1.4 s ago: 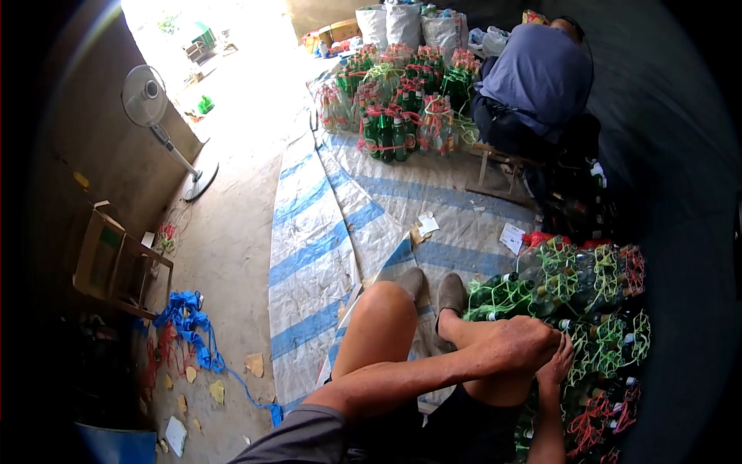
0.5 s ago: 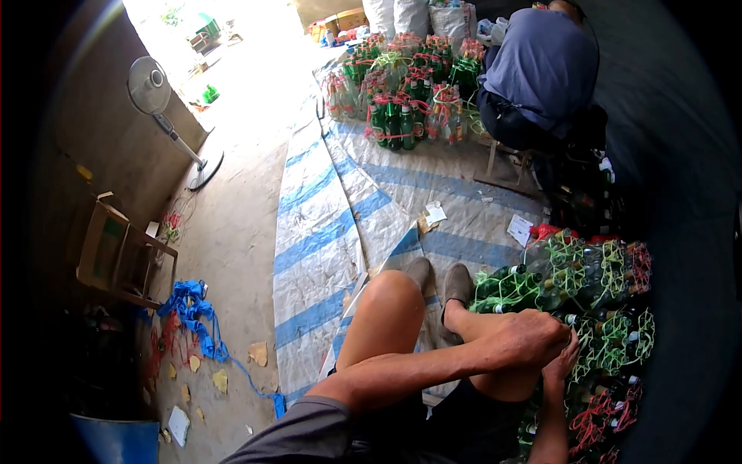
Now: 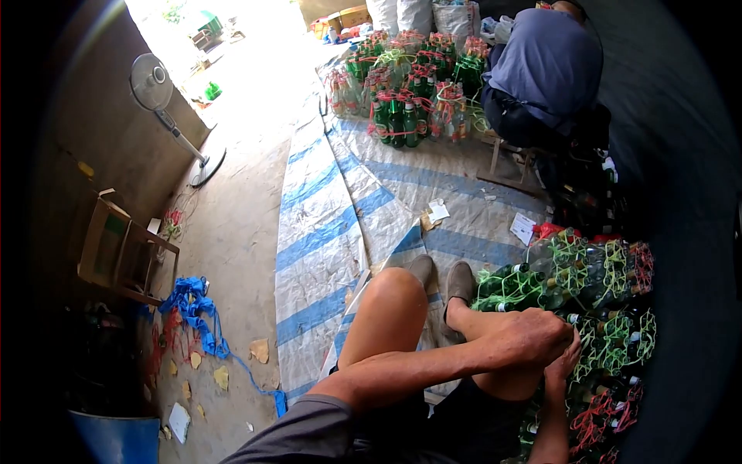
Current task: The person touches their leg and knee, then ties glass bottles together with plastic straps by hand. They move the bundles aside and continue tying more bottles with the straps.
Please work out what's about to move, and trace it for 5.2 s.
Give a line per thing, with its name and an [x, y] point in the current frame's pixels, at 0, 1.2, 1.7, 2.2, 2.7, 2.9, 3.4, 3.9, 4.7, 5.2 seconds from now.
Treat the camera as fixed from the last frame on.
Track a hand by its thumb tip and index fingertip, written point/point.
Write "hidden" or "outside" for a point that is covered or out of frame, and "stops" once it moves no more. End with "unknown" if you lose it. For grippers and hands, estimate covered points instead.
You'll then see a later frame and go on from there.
left hand: [556, 346]/[542, 341] outside outside [548, 351]/[556, 335] [552, 350]/[555, 330] [550, 350]/[553, 329] [550, 348]/[554, 329] [550, 348]/[553, 329] [534, 348]/[538, 329] [524, 346]/[531, 324]
right hand: [550, 342]/[572, 325] [550, 344]/[572, 325] [549, 344]/[572, 326] [547, 345]/[573, 327] [549, 347]/[573, 329] [549, 347]/[573, 329] [548, 347]/[573, 329] [548, 346]/[573, 328] [550, 337]/[569, 326] [511, 303]/[531, 286]

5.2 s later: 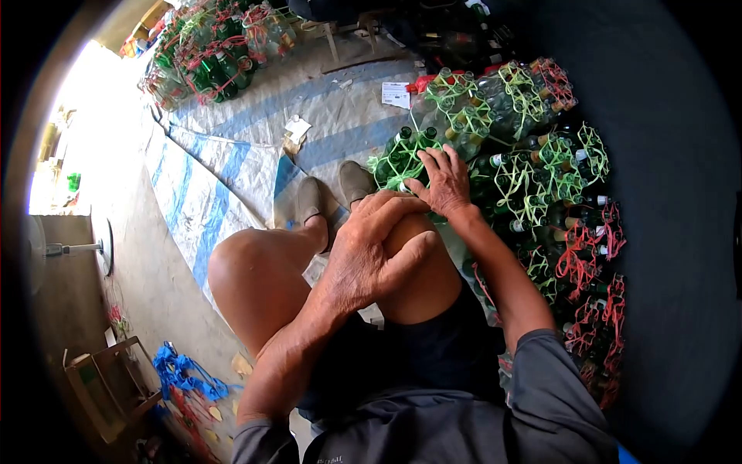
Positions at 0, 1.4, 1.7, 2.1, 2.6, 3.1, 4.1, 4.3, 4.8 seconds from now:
left hand: [423, 240]/[419, 206] [442, 235]/[436, 195] [444, 232]/[447, 200] [466, 240]/[454, 217] [470, 237]/[453, 217] [473, 237]/[457, 215] [475, 238]/[458, 221] [477, 241]/[458, 226] [474, 247]/[453, 223]

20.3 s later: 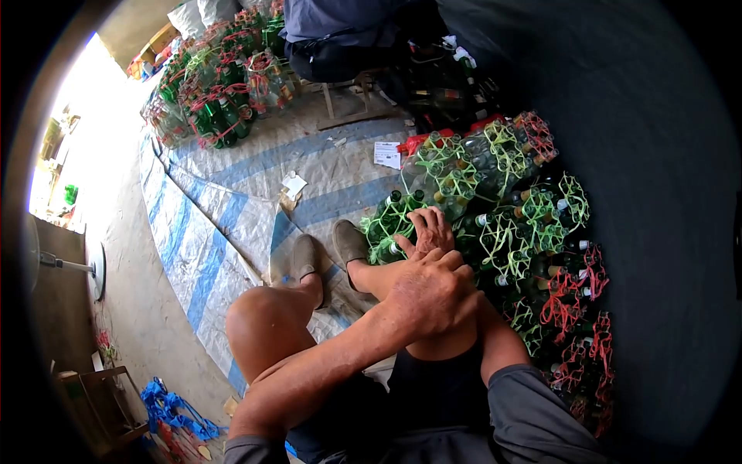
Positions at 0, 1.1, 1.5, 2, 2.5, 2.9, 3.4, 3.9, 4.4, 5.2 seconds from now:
left hand: [470, 299]/[464, 277] [471, 298]/[463, 279] [471, 299]/[462, 276] [472, 298]/[461, 277] [471, 298]/[457, 282] [469, 297]/[457, 282] [458, 297]/[444, 284] [411, 277]/[400, 277] [378, 235]/[376, 225] [379, 244]/[377, 230]
right hand: [398, 236]/[413, 214] [398, 237]/[412, 215] [399, 237]/[414, 214] [398, 237]/[413, 214] [398, 236]/[412, 215] [398, 237]/[412, 216] [403, 231]/[408, 216] [420, 223]/[415, 210] [424, 223]/[420, 210] [413, 225]/[417, 211]

